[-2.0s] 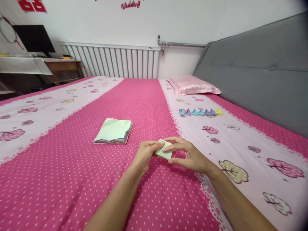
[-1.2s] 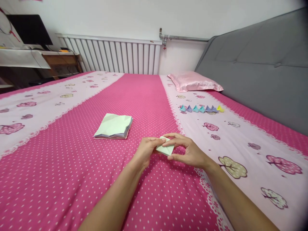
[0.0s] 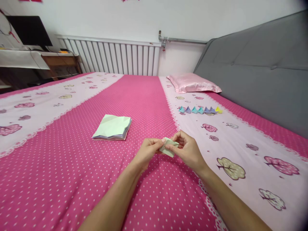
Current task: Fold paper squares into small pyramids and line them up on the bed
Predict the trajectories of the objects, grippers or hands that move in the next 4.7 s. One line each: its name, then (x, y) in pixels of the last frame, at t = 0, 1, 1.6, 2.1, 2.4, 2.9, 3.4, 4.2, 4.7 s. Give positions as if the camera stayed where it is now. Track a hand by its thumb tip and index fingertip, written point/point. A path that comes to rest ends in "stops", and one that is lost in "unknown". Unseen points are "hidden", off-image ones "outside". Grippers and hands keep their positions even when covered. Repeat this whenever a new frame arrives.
light green folded paper pyramid: (168, 147) (168, 149) (169, 143) (168, 145) (166, 147) (166, 136) (165, 135) (166, 137) (167, 138)
left hand: (167, 140)/(172, 148) (170, 142)/(170, 151) (168, 140)/(167, 141) (165, 138)/(164, 144) (165, 140)/(164, 145) (171, 143)/(167, 141) (167, 139)/(166, 138) (165, 138)/(167, 139) (167, 139)/(166, 132)
right hand: (167, 145)/(173, 142) (170, 142)/(169, 141) (174, 137)/(172, 135) (172, 139)/(171, 137) (170, 142)/(170, 141) (171, 139)/(172, 138) (170, 141)/(169, 134) (170, 139)/(167, 140) (170, 140)/(170, 134)

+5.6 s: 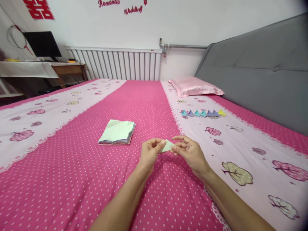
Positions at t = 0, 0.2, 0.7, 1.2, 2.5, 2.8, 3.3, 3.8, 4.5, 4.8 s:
light green folded paper pyramid: (167, 146) (167, 145) (169, 141) (167, 139) (173, 149) (177, 146) (169, 142) (172, 144) (172, 147) (167, 141)
left hand: (168, 141)/(168, 144) (167, 141)/(166, 143) (168, 144)/(164, 144) (170, 143)/(168, 145) (174, 145)/(176, 147) (183, 154)/(183, 141) (171, 145)/(175, 140) (179, 149)/(178, 148) (178, 149)/(173, 154) (175, 144)/(171, 147)
right hand: (172, 146)/(172, 139) (174, 143)/(172, 137) (172, 144)/(171, 143) (173, 145)/(172, 147) (174, 147)/(170, 139) (177, 146)/(172, 143) (176, 147)/(167, 139) (173, 144)/(172, 137) (175, 143)/(174, 145) (173, 144)/(173, 143)

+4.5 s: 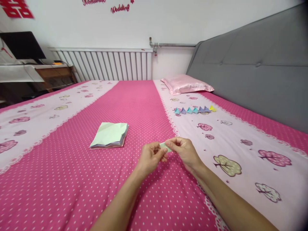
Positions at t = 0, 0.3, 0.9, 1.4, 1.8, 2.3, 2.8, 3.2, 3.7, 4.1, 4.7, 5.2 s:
light green folded paper pyramid: (165, 147) (160, 141) (161, 144) (162, 146) (162, 146) (163, 147) (162, 150) (163, 151) (162, 154) (162, 153) (162, 153) (160, 149)
left hand: (171, 148)/(167, 153) (168, 144)/(165, 146) (165, 147)/(162, 148) (162, 145)/(163, 145) (163, 145)/(163, 146) (164, 147)/(164, 146) (161, 149)/(162, 150) (161, 149)/(163, 151) (159, 150)/(162, 152) (157, 151)/(160, 152) (157, 150)/(158, 153) (152, 148)/(154, 148)
right hand: (167, 142)/(167, 144) (166, 143)/(166, 142) (166, 144)/(165, 143) (164, 146)/(163, 146) (165, 145)/(162, 147) (165, 146)/(163, 147) (164, 148)/(163, 150) (164, 149)/(162, 151) (164, 149)/(163, 152) (164, 148)/(163, 151) (165, 148)/(164, 151) (167, 145)/(167, 148)

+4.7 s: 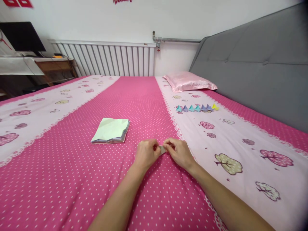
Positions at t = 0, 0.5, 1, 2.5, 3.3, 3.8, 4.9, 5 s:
left hand: (157, 147)/(158, 150) (152, 144)/(155, 145) (153, 146)/(155, 147) (159, 151)/(159, 148) (159, 148)/(160, 150) (158, 149)/(160, 150) (164, 140)/(167, 136) (164, 140)/(167, 136)
right hand: (166, 145)/(164, 148) (168, 142)/(167, 145) (168, 148)/(166, 148) (169, 155)/(160, 150) (165, 147)/(165, 150) (163, 149)/(160, 148) (165, 143)/(163, 146) (165, 143)/(164, 147)

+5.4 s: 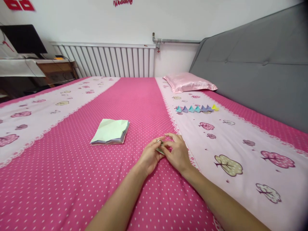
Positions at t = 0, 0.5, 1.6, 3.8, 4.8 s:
light green folded paper pyramid: (160, 148) (154, 143) (201, 120) (221, 112) (221, 112)
left hand: (162, 141)/(166, 138) (152, 137)/(159, 134) (161, 137)/(163, 139) (159, 140)/(161, 145) outside
right hand: (162, 145)/(161, 148) (158, 151)/(159, 142) (203, 125)/(202, 124) (234, 112)/(236, 107) outside/(256, 219)

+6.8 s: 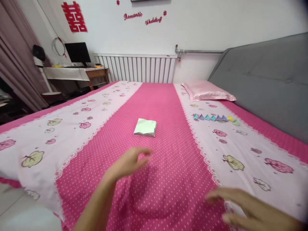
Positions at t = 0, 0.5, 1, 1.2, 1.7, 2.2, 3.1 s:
light green paper square: (145, 126) (144, 125) (144, 126) (144, 126) (144, 126) (170, 126) (180, 139)
left hand: (148, 159)/(153, 155) (153, 125)/(150, 126) (154, 127)/(151, 127) (156, 128)/(152, 127) (150, 130)/(151, 128) (177, 129)/(179, 127) unknown
right hand: (224, 216)/(208, 199) (181, 131)/(180, 132) (182, 132)/(181, 133) (181, 133)/(180, 133) (181, 133)/(180, 134) (187, 125)/(182, 128) (170, 136)/(170, 128)

